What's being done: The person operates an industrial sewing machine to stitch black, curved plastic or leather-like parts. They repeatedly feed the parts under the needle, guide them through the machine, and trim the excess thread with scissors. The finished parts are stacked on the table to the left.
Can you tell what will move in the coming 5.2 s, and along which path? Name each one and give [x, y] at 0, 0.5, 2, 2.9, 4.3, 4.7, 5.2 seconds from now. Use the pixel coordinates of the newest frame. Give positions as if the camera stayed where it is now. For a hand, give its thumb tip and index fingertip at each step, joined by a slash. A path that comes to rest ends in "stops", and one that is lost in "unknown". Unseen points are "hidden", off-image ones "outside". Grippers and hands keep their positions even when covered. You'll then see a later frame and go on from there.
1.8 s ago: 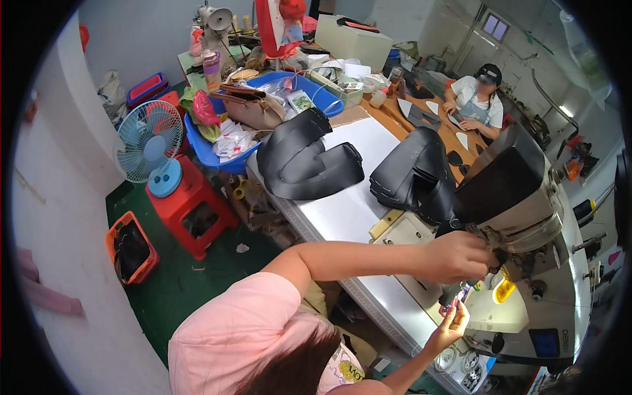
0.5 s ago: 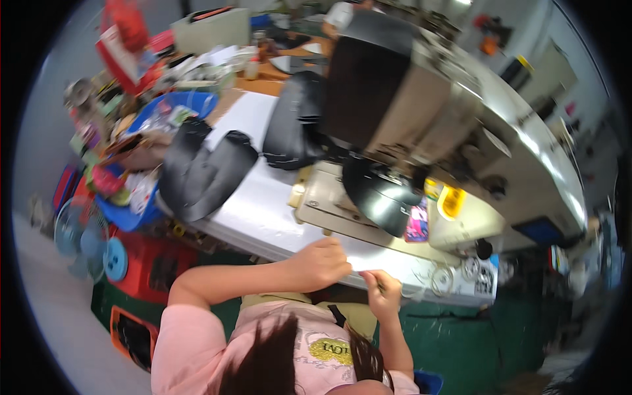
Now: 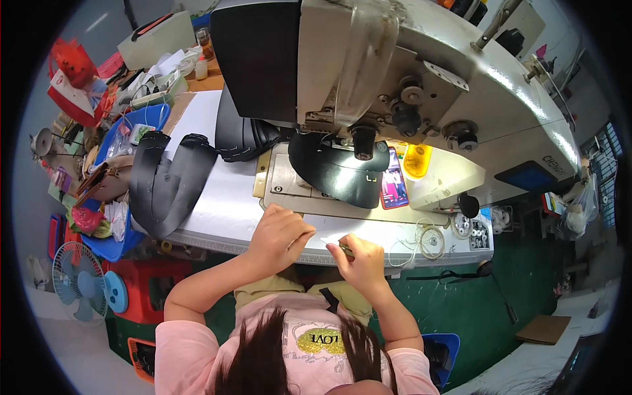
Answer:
small thread snips: [347, 252] [354, 250] [394, 200] [341, 169] [346, 187] [357, 187] [357, 187]
left hand: [308, 235]/[307, 232] [289, 160]/[291, 161] [300, 137]/[301, 136] [308, 137]/[307, 135] [301, 146]/[303, 142] [308, 137]/[307, 135] [310, 133]/[309, 133]
right hand: [330, 250]/[342, 246] [343, 248]/[345, 225] [372, 182]/[368, 173] [319, 147]/[322, 138] [332, 175]/[334, 169] [340, 173]/[339, 170] [341, 172]/[342, 173]

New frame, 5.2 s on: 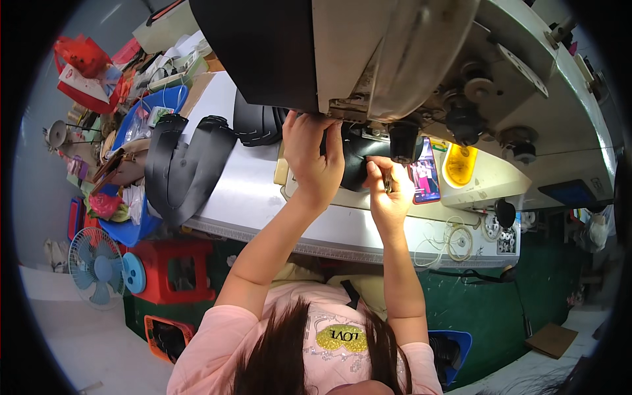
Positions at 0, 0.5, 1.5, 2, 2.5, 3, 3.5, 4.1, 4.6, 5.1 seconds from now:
small thread snips: [387, 182] [394, 178] [402, 200] [387, 185] [389, 184] [389, 183] [388, 183] [391, 179] [389, 179] [377, 173]
left hand: [335, 120]/[334, 120] [337, 121]/[337, 120] [364, 184]/[375, 171] [336, 136]/[337, 130] [340, 135]/[337, 129] [339, 132]/[335, 128] [340, 132]/[336, 129] [339, 132]/[335, 129] [341, 133]/[338, 129] [342, 132]/[339, 125]
right hand: [370, 165]/[371, 165] [376, 159]/[376, 153] [382, 181]/[377, 180] [367, 168]/[370, 162] [372, 168]/[373, 159] [374, 167]/[375, 158] [374, 168]/[375, 158] [380, 158]/[379, 150] [379, 158]/[379, 150] [379, 150]/[375, 140]

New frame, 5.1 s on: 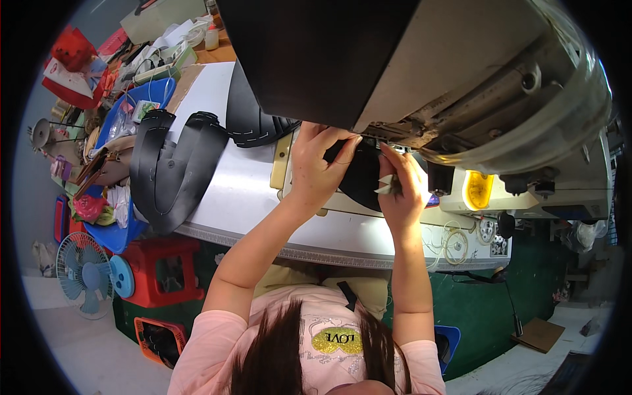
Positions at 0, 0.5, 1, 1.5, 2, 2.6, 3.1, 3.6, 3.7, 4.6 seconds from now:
black leather shoe upper: [363, 178] [363, 178] [365, 173] [385, 186] [379, 182] [379, 178] [376, 177] [378, 181] [377, 181] [382, 185]
small thread snips: [387, 185] [354, 166] [382, 203] hidden hidden hidden hidden [450, 206] [448, 206] hidden
left hand: [353, 141]/[352, 134] [344, 145]/[346, 133] [313, 139]/[306, 113] [336, 145]/[333, 137] [346, 148]/[339, 126] [350, 158]/[341, 148] [351, 158]/[341, 133] [348, 153]/[342, 130] [348, 151]/[342, 132] [361, 170]/[358, 191]
right hand: [389, 159]/[387, 150] [366, 161]/[367, 140] [360, 192]/[364, 186] [430, 191]/[439, 178] [453, 189]/[463, 182] [464, 182]/[464, 180] [440, 192]/[460, 174] [437, 204]/[438, 191] [437, 204]/[435, 193] [434, 198]/[444, 187]

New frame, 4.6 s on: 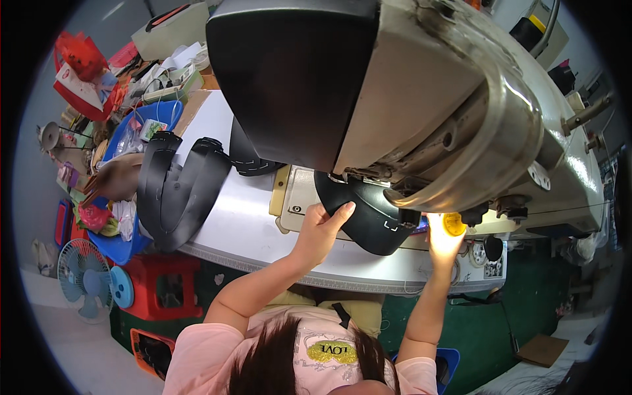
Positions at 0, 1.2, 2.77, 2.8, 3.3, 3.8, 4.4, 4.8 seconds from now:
black leather shoe upper: [367, 215] [351, 221] [349, 213] [349, 212] [342, 207] [331, 214] [247, 106] [244, 107]
small thread snips: hidden hidden hidden hidden hidden hidden [401, 227] [377, 241]
left hand: [351, 201]/[348, 220] [344, 217]/[341, 211] [342, 219]/[330, 204] [343, 219]/[331, 204] [340, 199]/[337, 171] [319, 134]/[323, 133] [254, 87]/[252, 76] [254, 90]/[249, 70]
right hand: [423, 225]/[433, 215] [445, 179]/[445, 172] [420, 207]/[427, 196] [420, 205]/[428, 192] [449, 195]/[447, 182] [414, 200]/[419, 190] [390, 225]/[382, 218] [364, 240]/[360, 238]

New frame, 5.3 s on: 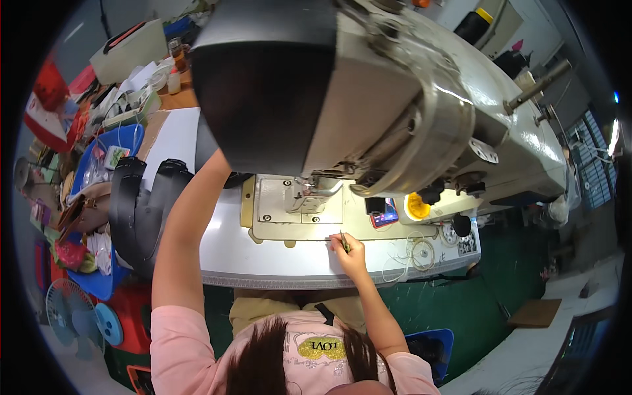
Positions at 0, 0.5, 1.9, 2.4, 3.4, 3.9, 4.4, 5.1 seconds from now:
black leather shoe upper: [138, 219] [138, 219] [201, 264] [283, 285] [293, 268] [312, 243] [326, 232] [327, 229]
small thread snips: [345, 243] [339, 241] [280, 304] [305, 287] [327, 253] [363, 216] hidden hidden
left hand: [267, 135]/[263, 106] [235, 132]/[231, 110] [182, 291]/[183, 277] [249, 291]/[250, 273] [271, 262]/[265, 246] [285, 215]/[285, 200] [300, 185]/[298, 173] [297, 181]/[297, 165]
right hand: [334, 240]/[332, 239] [331, 238]/[331, 238] [272, 297]/[268, 272] [294, 290]/[301, 281] [315, 260]/[323, 250] [338, 211]/[343, 213] [366, 185]/[369, 173] [376, 175]/[374, 170]

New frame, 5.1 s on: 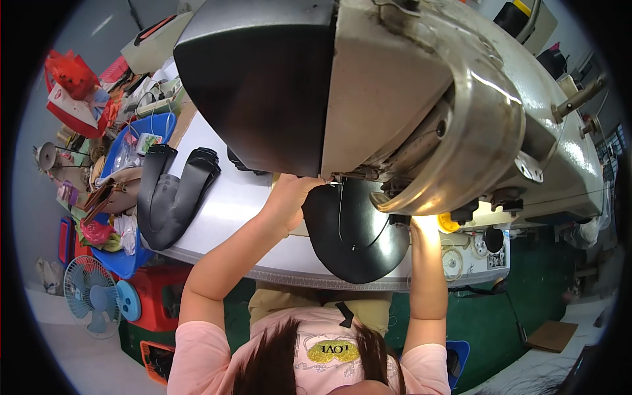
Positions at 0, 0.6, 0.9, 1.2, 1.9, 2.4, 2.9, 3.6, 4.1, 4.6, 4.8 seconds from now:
black leather shoe upper: [354, 232] [354, 226] [349, 223] [347, 223] [351, 217] [353, 208] [354, 208] [364, 220] [350, 220] [346, 215] [345, 217]
small thread snips: hidden hidden hidden [421, 228] hidden hidden [399, 245] [361, 271] [419, 280] hidden hidden
left hand: [327, 179]/[328, 161] [327, 175]/[326, 162] [334, 209]/[332, 199] [330, 213]/[327, 202] [340, 208]/[339, 204] [340, 210]/[338, 210] [330, 190]/[328, 190] [356, 206]/[354, 214] [343, 208]/[340, 211] [340, 226]/[333, 220] [337, 229]/[326, 218]
right hand: [410, 177]/[410, 172] [401, 188]/[403, 190] [400, 204]/[409, 192] [411, 214]/[412, 215] [421, 213]/[423, 199] [424, 208]/[423, 195] [393, 227]/[394, 221] [344, 262]/[337, 269] [398, 270]/[389, 279] [421, 195]/[433, 176] [436, 196]/[436, 179]

